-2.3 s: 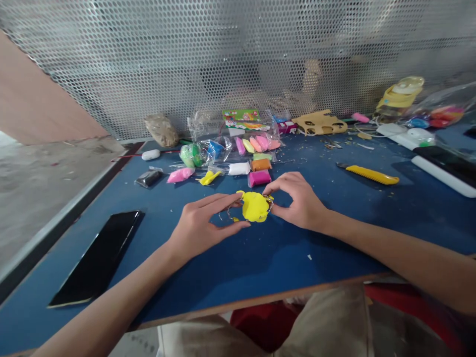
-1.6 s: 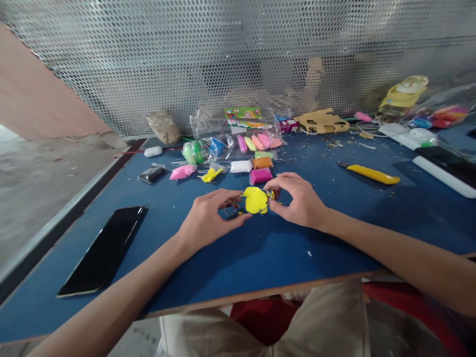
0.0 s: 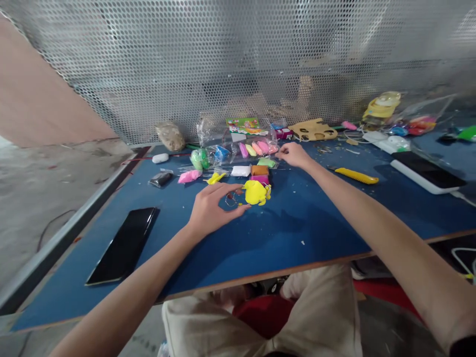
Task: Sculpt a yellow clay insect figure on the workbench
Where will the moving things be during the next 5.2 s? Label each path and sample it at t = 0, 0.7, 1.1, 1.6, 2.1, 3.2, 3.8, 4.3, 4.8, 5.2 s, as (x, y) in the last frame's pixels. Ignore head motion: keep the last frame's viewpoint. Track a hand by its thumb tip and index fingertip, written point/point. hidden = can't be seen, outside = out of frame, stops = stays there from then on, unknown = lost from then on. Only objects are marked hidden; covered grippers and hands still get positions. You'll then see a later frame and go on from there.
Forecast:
light green clay packet: (268, 163) (285, 160) (374, 107) (392, 133) stops
right hand: (276, 155)/(277, 157) (284, 165)/(286, 161) (330, 123)/(312, 136) (268, 170)/(266, 174) (266, 198)/(257, 193) (269, 190)/(264, 184) (268, 188)/(265, 182) (269, 187)/(264, 171) (267, 182)/(262, 188) (263, 189)/(261, 182)

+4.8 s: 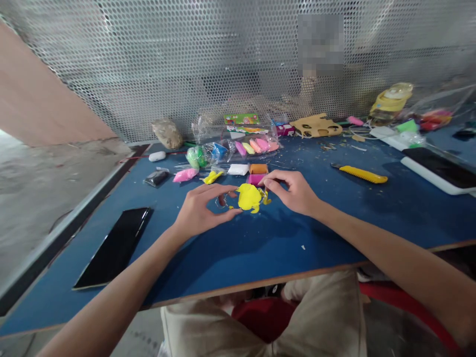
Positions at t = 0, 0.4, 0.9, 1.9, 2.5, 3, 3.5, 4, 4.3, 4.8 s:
yellow clay insect figure on wire frame: (249, 197) (251, 195) (250, 192) (252, 195) (249, 197) (249, 197) (251, 204) (251, 205) (250, 206) (255, 210)
left hand: (241, 210)/(239, 192) (243, 207)/(239, 188) (242, 205)/(238, 185) (246, 207)/(239, 180) (246, 200)/(241, 182) (243, 199)/(241, 188) (246, 204)/(247, 195) (244, 203)/(244, 193) (242, 200)/(243, 194) (248, 202)/(250, 197)
right hand: (265, 182)/(260, 189) (261, 190)/(259, 182) (262, 184)/(264, 183) (258, 190)/(264, 195) (260, 191)/(269, 199) (260, 191)/(264, 198) (256, 205)/(250, 193) (256, 201)/(256, 200) (255, 203)/(257, 199) (251, 201)/(252, 199)

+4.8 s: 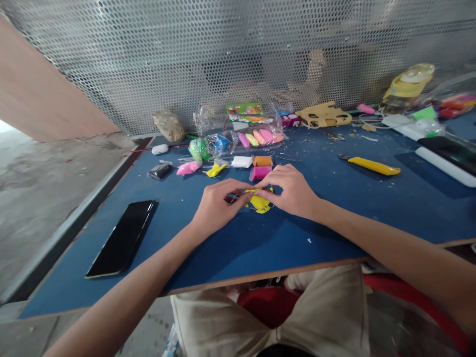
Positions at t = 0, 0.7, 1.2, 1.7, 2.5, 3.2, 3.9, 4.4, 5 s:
yellow clay insect figure on wire frame: (259, 202) (258, 201) (262, 203) (262, 206) (260, 206) (264, 191) (261, 192) (259, 196) (258, 197)
left hand: (251, 194)/(253, 189) (249, 192)/(252, 189) (254, 195)/(254, 190) (254, 201)/(251, 186) (253, 197)/(251, 188) (251, 195)/(250, 197) (255, 190)/(252, 193) (252, 196)/(248, 191) (249, 197)/(243, 192)
right hand: (255, 194)/(256, 192) (256, 195)/(254, 185) (256, 190)/(258, 191) (254, 197)/(253, 193) (255, 192)/(254, 192) (262, 176)/(260, 175) (258, 180)/(259, 178) (259, 184)/(255, 189) (264, 183)/(262, 179)

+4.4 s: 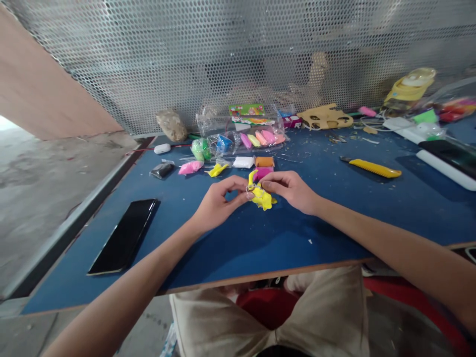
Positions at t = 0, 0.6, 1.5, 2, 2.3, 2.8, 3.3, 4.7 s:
yellow clay insect figure on wire frame: (261, 196) (260, 197) (251, 195) (255, 194) stops
left hand: (254, 196)/(250, 191) (251, 197)/(245, 192) (257, 192)/(251, 184) (254, 190)/(249, 177) (251, 190)/(250, 174) (253, 190)/(248, 173) (253, 189)/(248, 170) (250, 186)/(246, 177)
right hand: (261, 185)/(257, 189) (266, 183)/(264, 180) (257, 198)/(254, 184) (260, 189)/(263, 196) (259, 187)/(263, 196) (258, 185)/(256, 186) stops

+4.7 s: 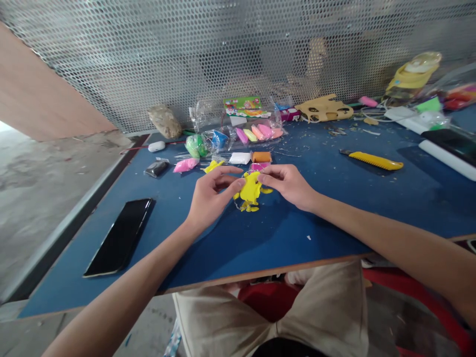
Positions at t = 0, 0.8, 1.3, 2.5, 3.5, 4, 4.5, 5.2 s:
yellow clay insect figure on wire frame: (251, 189) (253, 192) (253, 193) (255, 180) (251, 187) (250, 184) (249, 192) (250, 197)
left hand: (246, 183)/(242, 173) (250, 190)/(246, 176) (248, 188)/(248, 176) (249, 185)/(249, 184) (246, 190)/(238, 172) (242, 185)/(237, 176) (249, 187)/(250, 177) (249, 185)/(250, 185)
right hand: (256, 179)/(254, 181) (253, 189)/(256, 174) (255, 182)/(261, 184) (262, 168)/(265, 174) (256, 186)/(260, 179) (259, 179)/(262, 175) (255, 187)/(260, 183) (252, 187)/(254, 186)

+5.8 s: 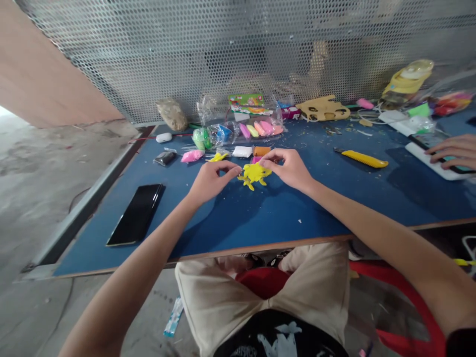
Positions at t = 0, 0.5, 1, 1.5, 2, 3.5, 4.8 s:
left hand: (240, 168)/(241, 172) (241, 171)/(241, 166) (246, 163)/(248, 161) (242, 155)/(244, 156) (244, 164)/(245, 168) (259, 178)/(259, 171) (251, 172)/(252, 172)
right hand: (260, 162)/(261, 164) (263, 158)/(257, 168) (260, 182)/(255, 180) (262, 170)/(260, 162) (268, 177)/(262, 177) (261, 177)/(265, 182) (262, 179)/(264, 184)

